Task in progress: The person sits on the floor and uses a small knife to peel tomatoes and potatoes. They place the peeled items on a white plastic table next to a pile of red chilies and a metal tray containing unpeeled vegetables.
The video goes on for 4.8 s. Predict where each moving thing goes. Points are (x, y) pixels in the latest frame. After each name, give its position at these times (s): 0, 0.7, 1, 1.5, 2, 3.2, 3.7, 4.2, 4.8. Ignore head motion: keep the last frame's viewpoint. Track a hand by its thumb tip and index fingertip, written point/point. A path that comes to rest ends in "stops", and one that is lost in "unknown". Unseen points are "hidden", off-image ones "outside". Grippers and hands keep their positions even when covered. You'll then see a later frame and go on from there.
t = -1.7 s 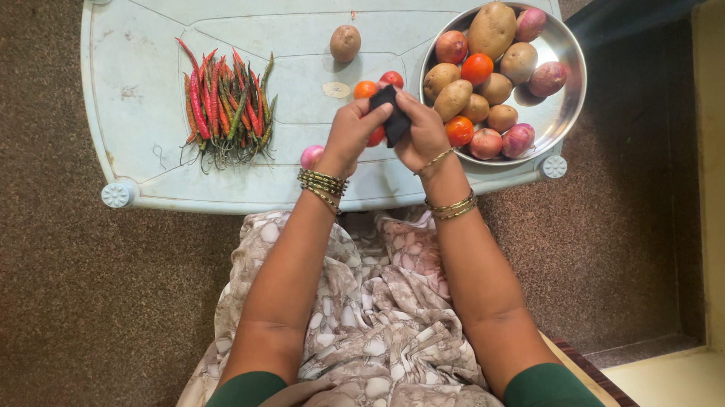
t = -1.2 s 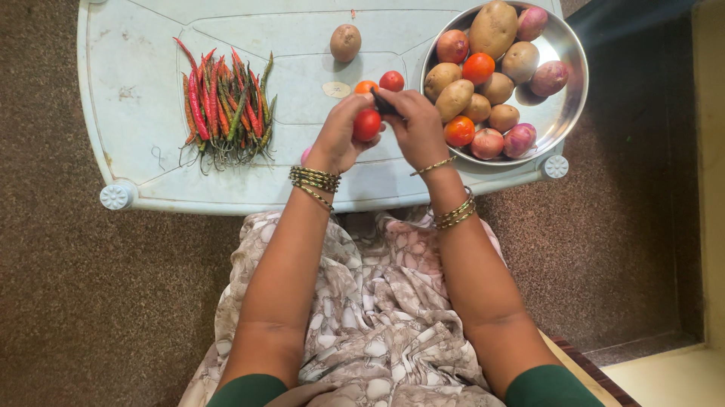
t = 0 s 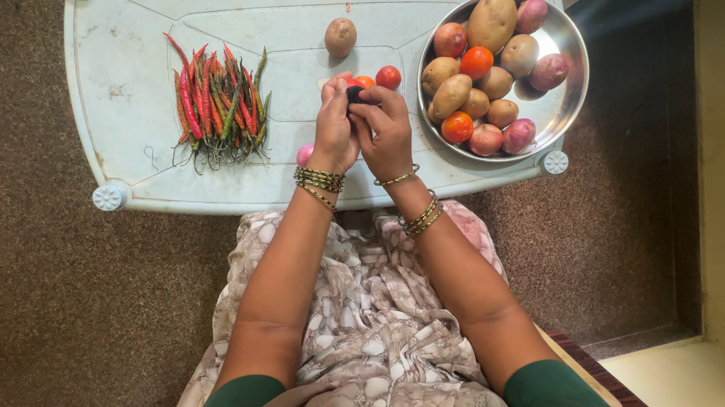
small black scraper: (356, 95) (385, 91) (357, 107) (390, 93) (357, 104) (380, 102) (367, 100) (371, 94) (358, 112)
larger red tomato: (352, 87) (371, 101) (357, 91) (378, 105) (353, 87) (362, 96) (361, 96) (366, 107) (353, 92)
left hand: (335, 81)/(349, 76) (353, 86)/(367, 84) (337, 83)/(352, 76) (367, 94)/(378, 83) (336, 80)/(351, 72) (347, 84)/(360, 78) (345, 86)/(357, 76) (351, 86)/(368, 84) (337, 86)/(350, 80)
right hand: (355, 117)/(354, 107) (390, 94)/(388, 84) (361, 117)/(362, 108) (395, 101)/(393, 87) (366, 111)/(363, 101) (383, 104)/(384, 92) (374, 108)/(374, 96) (381, 98)/(377, 91) (365, 115)/(363, 108)

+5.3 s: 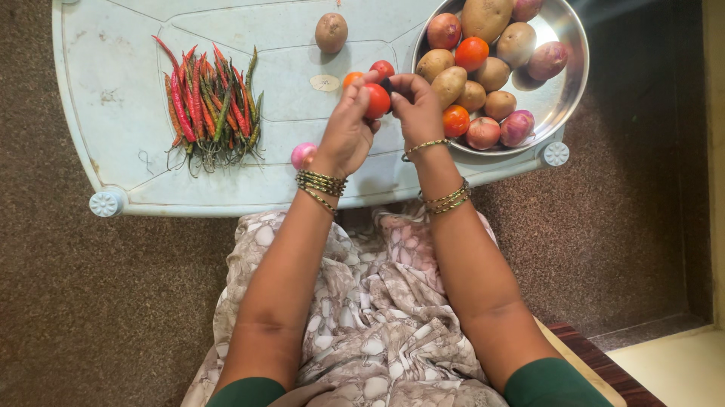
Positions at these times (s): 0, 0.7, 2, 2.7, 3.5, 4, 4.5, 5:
small black scraper: (386, 87) (368, 94) (381, 97) (363, 104) (346, 110) (383, 87) (350, 107) (388, 87)
larger red tomato: (376, 101) (355, 95) (369, 105) (351, 95) (348, 90) (380, 105) (348, 88) (379, 102)
left hand: (362, 87)/(375, 73) (337, 79)/(351, 68) (368, 96)/(362, 85) (329, 83)/(346, 74) (318, 81)/(348, 75) (378, 97)/(377, 82) (328, 82)/(341, 73) (370, 95)/(373, 82)
right hand: (391, 94)/(390, 81) (376, 98)/(375, 86) (387, 89)/(378, 85) (371, 109)/(370, 101) (355, 115)/(351, 105) (393, 88)/(385, 81) (361, 111)/(361, 105) (393, 91)/(392, 82)

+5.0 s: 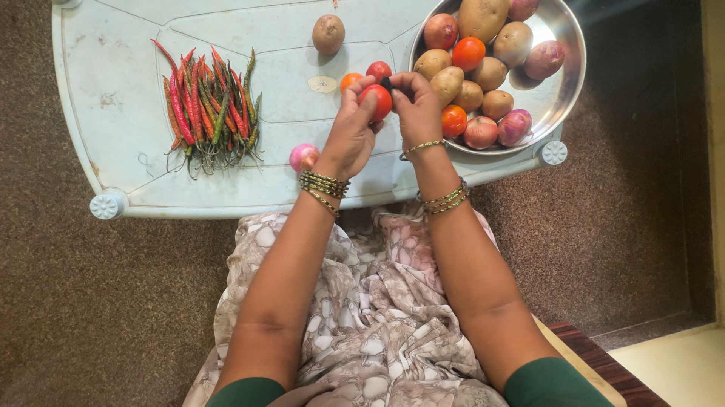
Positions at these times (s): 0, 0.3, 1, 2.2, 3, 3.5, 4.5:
small black scraper: (386, 87) (355, 100) (374, 92) (352, 104) (370, 91) (349, 112) (361, 95)
larger red tomato: (377, 102) (351, 84) (366, 100) (351, 84) (367, 108) (349, 91) (349, 90)
left hand: (369, 95)/(371, 82) (337, 81)/(345, 68) (358, 87)/(368, 73) (330, 82)/(344, 68) (357, 87)/(363, 72) (316, 77)/(350, 70) (348, 87)/(350, 76)
right hand: (392, 91)/(390, 82) (366, 108)/(364, 100) (385, 91)/(380, 84) (362, 108)/(360, 104) (381, 95)/(373, 82) (356, 117)/(350, 110) (369, 100)/(367, 89)

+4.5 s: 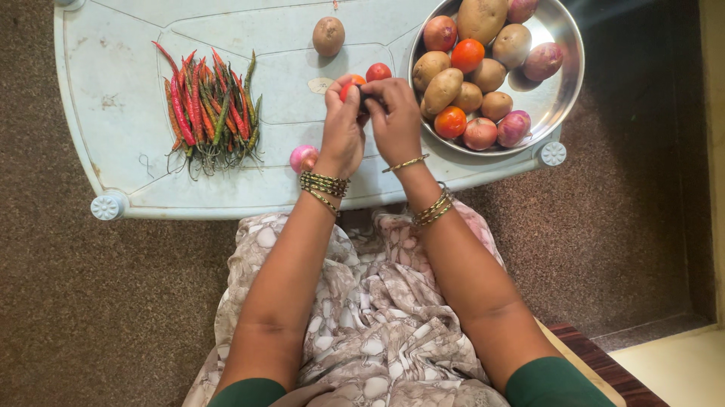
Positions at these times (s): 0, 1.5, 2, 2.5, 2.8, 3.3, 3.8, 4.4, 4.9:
small black scraper: (362, 96) (386, 87) (348, 109) (384, 96) (408, 93) (448, 77) (444, 78) (437, 79) (438, 78)
larger red tomato: (350, 92) (379, 103) (350, 87) (378, 112) (352, 105) (350, 63) (361, 60) (355, 64) (355, 64)
round brown potato: (327, 36) (327, 36) (327, 36) (327, 36) (327, 36) (327, 36) (327, 36) (306, 43) (303, 61)
left hand: (349, 89)/(351, 77) (370, 95)/(380, 78) (326, 81)/(349, 74) (382, 101)/(383, 93) (367, 110)/(354, 91) (364, 70)/(347, 45) (367, 63)/(356, 43) (313, 54)/(296, 31) (317, 101)/(293, 66)
right hand: (370, 101)/(368, 90) (394, 93)/(390, 82) (354, 117)/(348, 103) (392, 97)/(380, 92) (418, 88)/(413, 75) (459, 72)/(462, 59) (456, 74)/(457, 60) stops

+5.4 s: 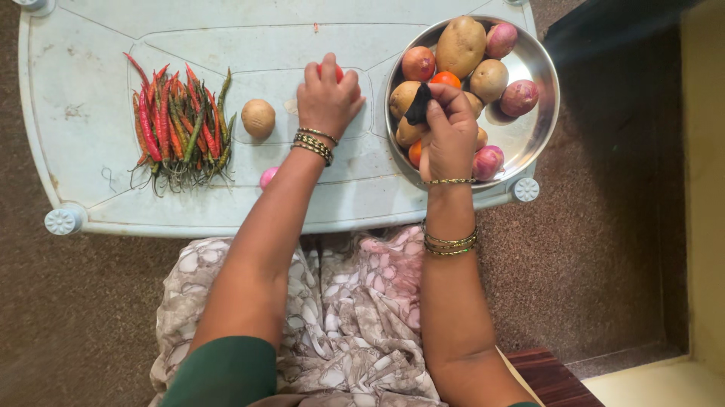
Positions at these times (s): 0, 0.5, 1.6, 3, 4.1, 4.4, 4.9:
larger red tomato: (332, 74) (330, 46) (309, 60) stops
small red tomato: (356, 83) (353, 64) (337, 83) stops
orange tomato: hidden hidden (327, 90) (295, 112) stops
oblong tan potato: (408, 131) (408, 131) (408, 131) (428, 99) (482, 34) (501, 9) (443, 38)
left hand: (360, 99)/(352, 80) (363, 80)/(346, 43) (332, 93)/(312, 76) (355, 183)/(348, 169) (390, 185)/(403, 175) (452, 167)/(475, 152) (452, 280)/(454, 269)
right hand: (431, 101)/(432, 87) (425, 102)/(424, 89) (426, 100)/(426, 87) (447, 97)/(444, 87) (486, 32)/(499, 6) outside/(535, 2) (451, 39)/(464, 18)

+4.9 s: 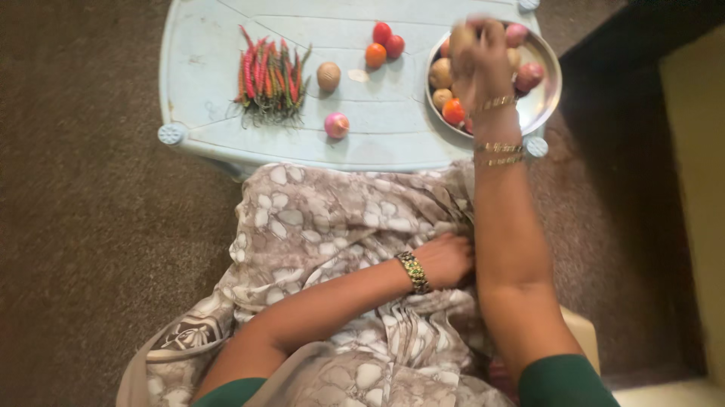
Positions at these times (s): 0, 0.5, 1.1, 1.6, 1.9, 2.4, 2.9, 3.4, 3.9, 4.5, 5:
small black scraper: hidden hidden hidden (409, 117) (399, 115) (367, 119) (351, 135) (387, 117) (346, 139) (384, 111) (346, 134)
oblong tan potato: (463, 42) (473, 106) (419, 133) (374, 138) (370, 130) (371, 140) (354, 119) (379, 137) (344, 116) (377, 134) (343, 112)
left hand: (467, 276)/(468, 265) (462, 237)/(467, 214) (402, 174)/(404, 184) (363, 115)/(362, 106) (357, 105)/(373, 107) (357, 112)/(373, 106) (329, 105)/(354, 99) (375, 121)/(382, 108) (324, 102)/(336, 92) (372, 120)/(377, 103) (327, 104)/(334, 91)
right hand: (466, 46)/(478, 28) (480, 116)/(491, 86) (415, 144)/(421, 116) (403, 123)/(409, 101) (395, 117)/(395, 108) (373, 124)/(372, 116) (351, 148)/(349, 139) (393, 113)/(390, 109) (351, 145)/(350, 138) (390, 114)/(389, 107) (352, 143)/(351, 135)

